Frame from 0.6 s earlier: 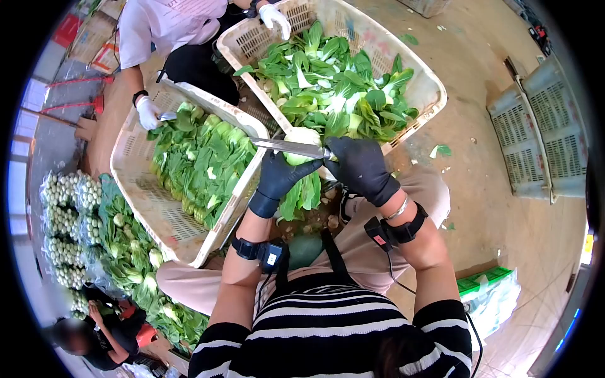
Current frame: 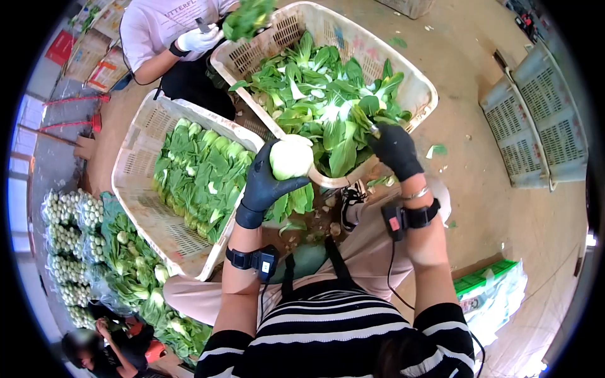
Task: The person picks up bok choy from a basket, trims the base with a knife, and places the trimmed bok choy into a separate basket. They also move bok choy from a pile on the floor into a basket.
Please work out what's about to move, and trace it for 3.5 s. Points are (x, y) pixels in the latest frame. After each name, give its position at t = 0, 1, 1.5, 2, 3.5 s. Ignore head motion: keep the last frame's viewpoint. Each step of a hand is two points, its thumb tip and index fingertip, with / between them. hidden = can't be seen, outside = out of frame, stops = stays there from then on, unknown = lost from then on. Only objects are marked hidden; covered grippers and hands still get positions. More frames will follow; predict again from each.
bok choy with pale base: (292, 168) (213, 230) (167, 340) hidden hidden
steel knife: (372, 128) (345, 111) (319, 108) (322, 110) (267, 145)
left hand: (308, 180)/(285, 139) (217, 211)/(208, 199) (173, 353)/(171, 344) (133, 304)/(130, 296) (221, 216)/(216, 212)
right hand: (365, 135)/(372, 133) (342, 121)/(349, 104) (322, 127)/(324, 119) (319, 126)/(325, 118) (285, 161)/(282, 144)

